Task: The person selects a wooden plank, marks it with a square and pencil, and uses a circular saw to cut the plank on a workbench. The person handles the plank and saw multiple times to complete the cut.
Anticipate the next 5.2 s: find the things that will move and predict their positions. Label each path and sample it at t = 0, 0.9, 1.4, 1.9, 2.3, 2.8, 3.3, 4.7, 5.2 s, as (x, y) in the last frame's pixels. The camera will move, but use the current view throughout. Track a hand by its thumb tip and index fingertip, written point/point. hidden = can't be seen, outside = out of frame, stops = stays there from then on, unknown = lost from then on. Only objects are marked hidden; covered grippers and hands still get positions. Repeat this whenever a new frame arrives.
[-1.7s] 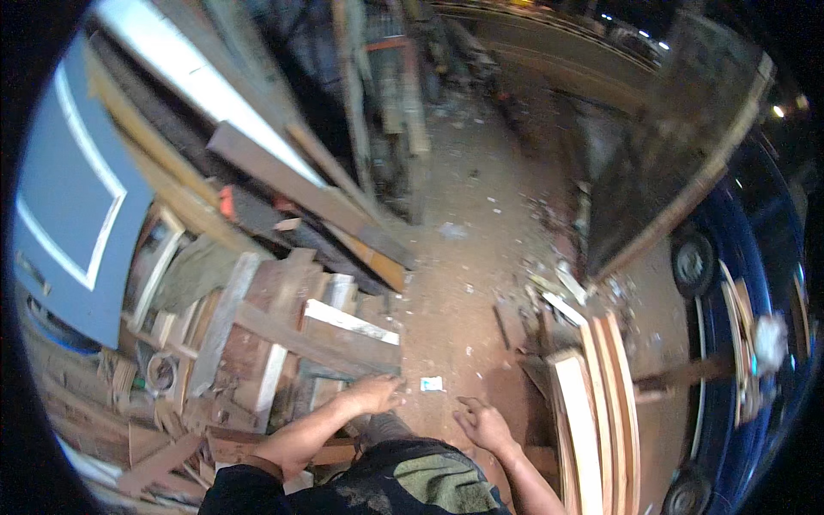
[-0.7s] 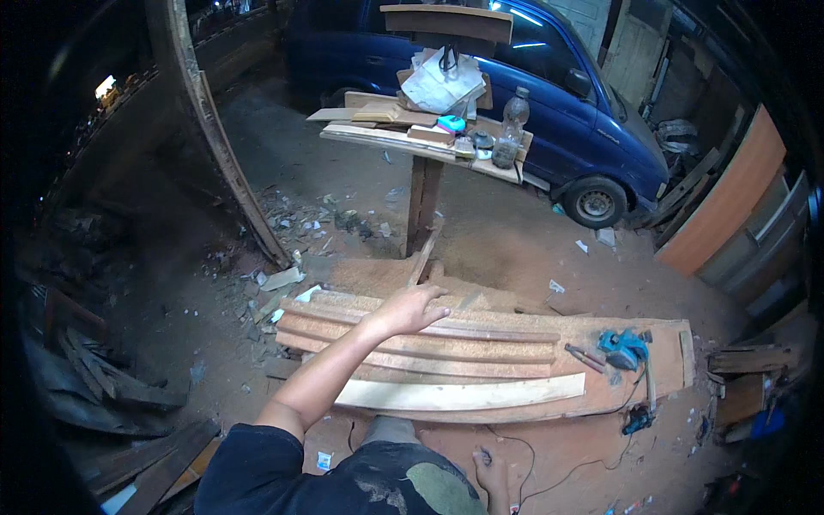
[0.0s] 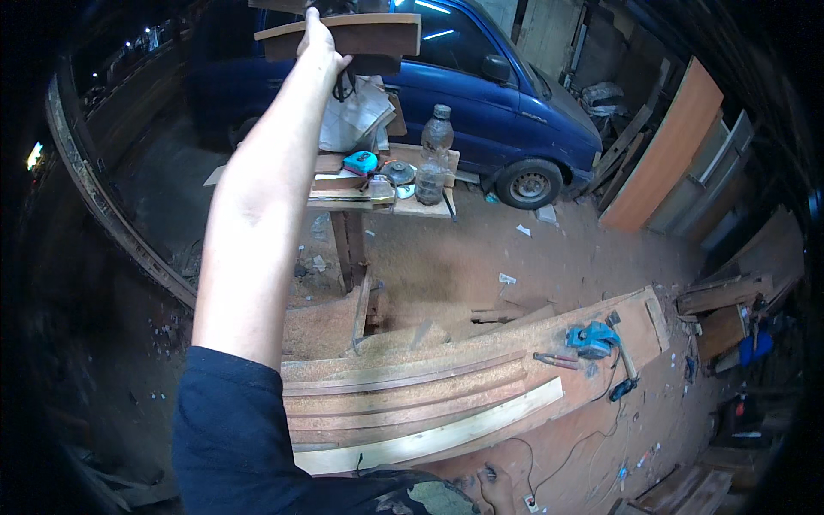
wooden fence jig with metal guide: (341, 35) (310, 174) (518, 394) (540, 459) (539, 440) (515, 431) (517, 437) (493, 423) (499, 424)
small wooden block: (337, 183) (337, 183) (337, 183) (337, 183) (337, 183) (337, 183) (337, 183) (351, 171) (296, 260)
left hand: (315, 11)/(322, 31) (270, 147)/(298, 149) (530, 419)/(503, 376) (448, 202)/(433, 200) (438, 200)/(433, 202) (423, 203)/(421, 203) (345, 179)/(301, 168) (321, 154)/(324, 154) (262, 257)/(266, 250)
right hand: (478, 471)/(487, 464) (478, 472)/(486, 463) (503, 441)/(522, 412) (544, 472)/(544, 464) (544, 457)/(541, 453) (520, 448)/(516, 446) (522, 452)/(520, 449) (500, 437)/(500, 432) (503, 438)/(505, 430)

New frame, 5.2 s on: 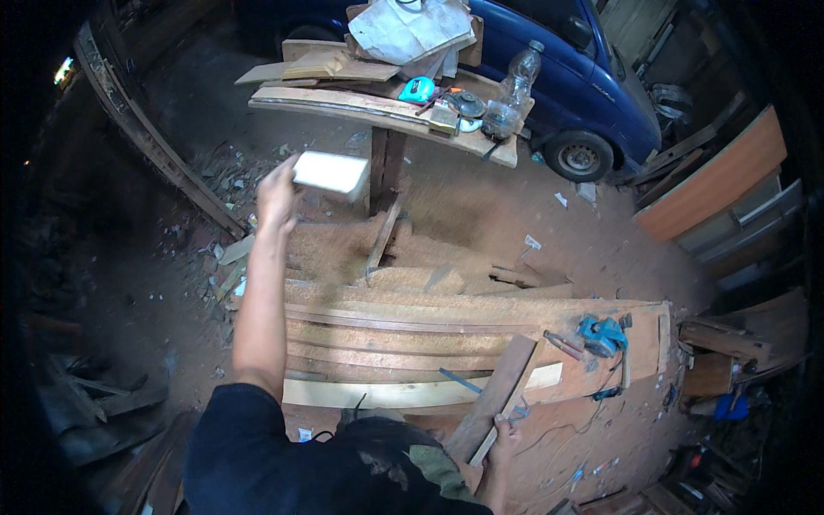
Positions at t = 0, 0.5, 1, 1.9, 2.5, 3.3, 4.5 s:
wooden fence jig with metal guide: (497, 400) (485, 387) (489, 388) (462, 360) (464, 367) (476, 384) (468, 380)
stack of thin wood offcuts: (315, 64) (315, 64) (328, 74) (277, 118) hidden hidden hidden
thin plywood strip: (322, 72) (322, 72) (322, 72) (322, 72) (322, 72) (336, 53) (330, 70)
left hand: (292, 164)/(299, 157) (295, 99)/(266, 87) (343, 80)/(328, 66) (245, 126)/(251, 128) (347, 111)/(345, 94) (329, 46)/(341, 38) (436, 95)/(439, 91)
right hand: (498, 418)/(501, 409) (489, 406)/(494, 398) (489, 407)/(493, 400) (468, 382)/(473, 374) (471, 388)/(475, 384) (482, 401)/(484, 397) (473, 400)/(478, 395)

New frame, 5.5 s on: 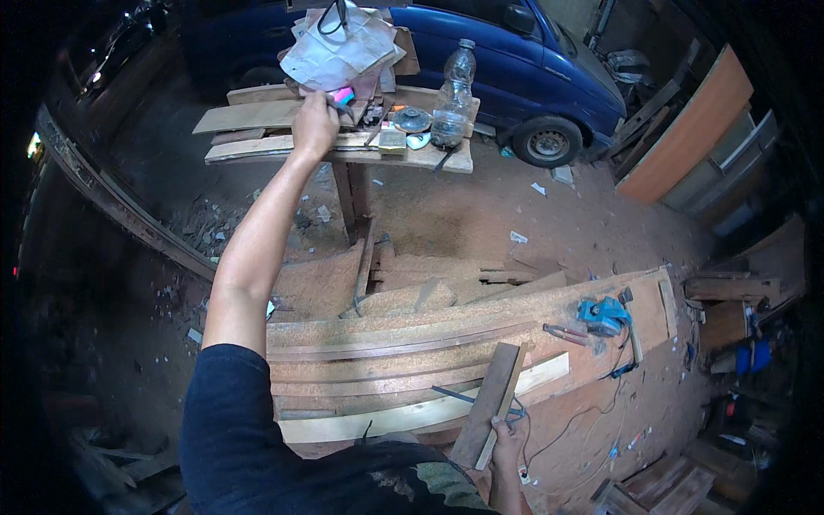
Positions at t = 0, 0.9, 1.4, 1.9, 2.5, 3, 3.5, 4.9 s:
wooden fence jig with metal guide: (489, 406) (496, 416) (518, 411) (571, 444) outside outside outside outside
round sanding discs: (412, 120) (416, 120) (456, 209) (473, 493) outside hidden hidden hidden
left hand: (328, 109)/(327, 98) (414, 121)/(414, 108) (438, 204)/(459, 207) (543, 455)/(548, 445) outside outside outside outside
right hand: (495, 420)/(496, 416) (502, 429)/(502, 425) (528, 435)/(518, 417) (562, 488)/(562, 462) outside unknown

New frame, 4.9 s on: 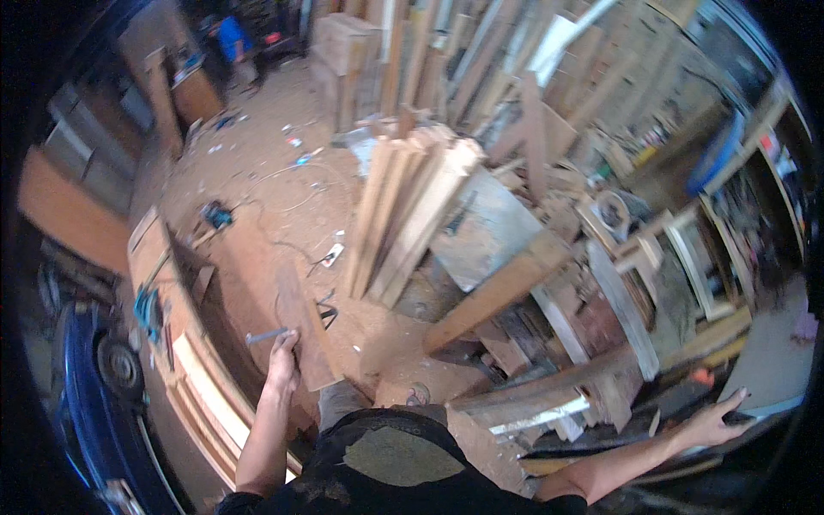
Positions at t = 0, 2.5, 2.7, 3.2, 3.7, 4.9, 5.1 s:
wooden fence jig with metal guide: (306, 327) (198, 147) (200, 142) (231, 134) (204, 124) (215, 109) (203, 107)
left hand: (295, 332)/(299, 330) (192, 147)/(191, 159) (194, 141)/(193, 153) (225, 133)/(226, 141) (205, 121)/(204, 127) (217, 105)/(218, 108) (204, 106)/(205, 108)

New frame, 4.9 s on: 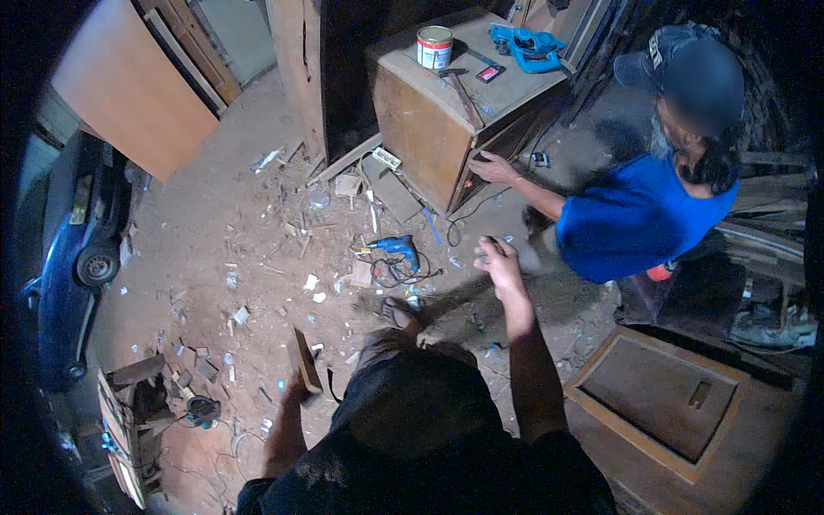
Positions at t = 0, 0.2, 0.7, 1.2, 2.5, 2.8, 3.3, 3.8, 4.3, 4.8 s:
wooden fence jig with metal guide: (305, 360) (310, 299) (340, 278) (346, 298) (381, 349) (367, 378) (350, 359) (352, 368) (348, 378) (344, 380)
round sanding discs: (496, 246) (476, 223) (469, 191) hidden hidden hidden hidden hidden hidden hidden
left hand: (309, 373)/(307, 375) (308, 313)/(307, 314) (332, 290)/(334, 292) (338, 310)/(344, 317) (380, 365)/(382, 368) (378, 404)/(375, 394) (350, 375)/(344, 377) (337, 393)/(345, 383) (339, 398)/(350, 383) (346, 384)/(349, 381)
right hand: (482, 240)/(479, 241) (467, 218)/(464, 221) (461, 186)/(461, 192) (478, 195)/(476, 201) (477, 215)/(475, 222) (480, 235)/(478, 240) (400, 327)/(399, 323) (351, 364)/(351, 360) (357, 378)/(354, 360) (358, 383)/(351, 366)

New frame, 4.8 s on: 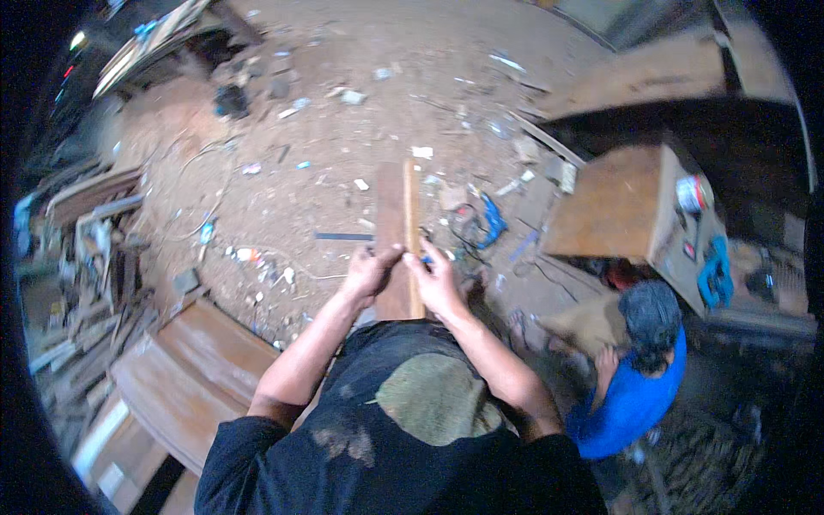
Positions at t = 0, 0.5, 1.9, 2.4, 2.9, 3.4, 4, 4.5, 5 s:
wooden fence jig with metal guide: (399, 239) (380, 231) (340, 365) (318, 329) (463, 219) (418, 240) (267, 199) (136, 222) (100, 193)
red and black screwdriver: hidden hidden hidden hidden hidden hidden (379, 210) (181, 206) (110, 174)
left hand: (398, 244)/(396, 244) (372, 247)/(384, 238) (360, 369)/(345, 375) (329, 334)/(307, 336) (449, 259)/(428, 210) (415, 274)/(387, 235) (262, 215)/(273, 194) (134, 225)/(146, 216) (96, 192)/(105, 191)
right hand: (407, 257)/(416, 239) (401, 222)/(397, 216) (347, 255)/(353, 252) (469, 210)/(471, 210) (594, 305)/(614, 303) (630, 339)/(640, 341) (377, 173)/(380, 160) (177, 209)/(183, 213) (109, 168)/(114, 171)

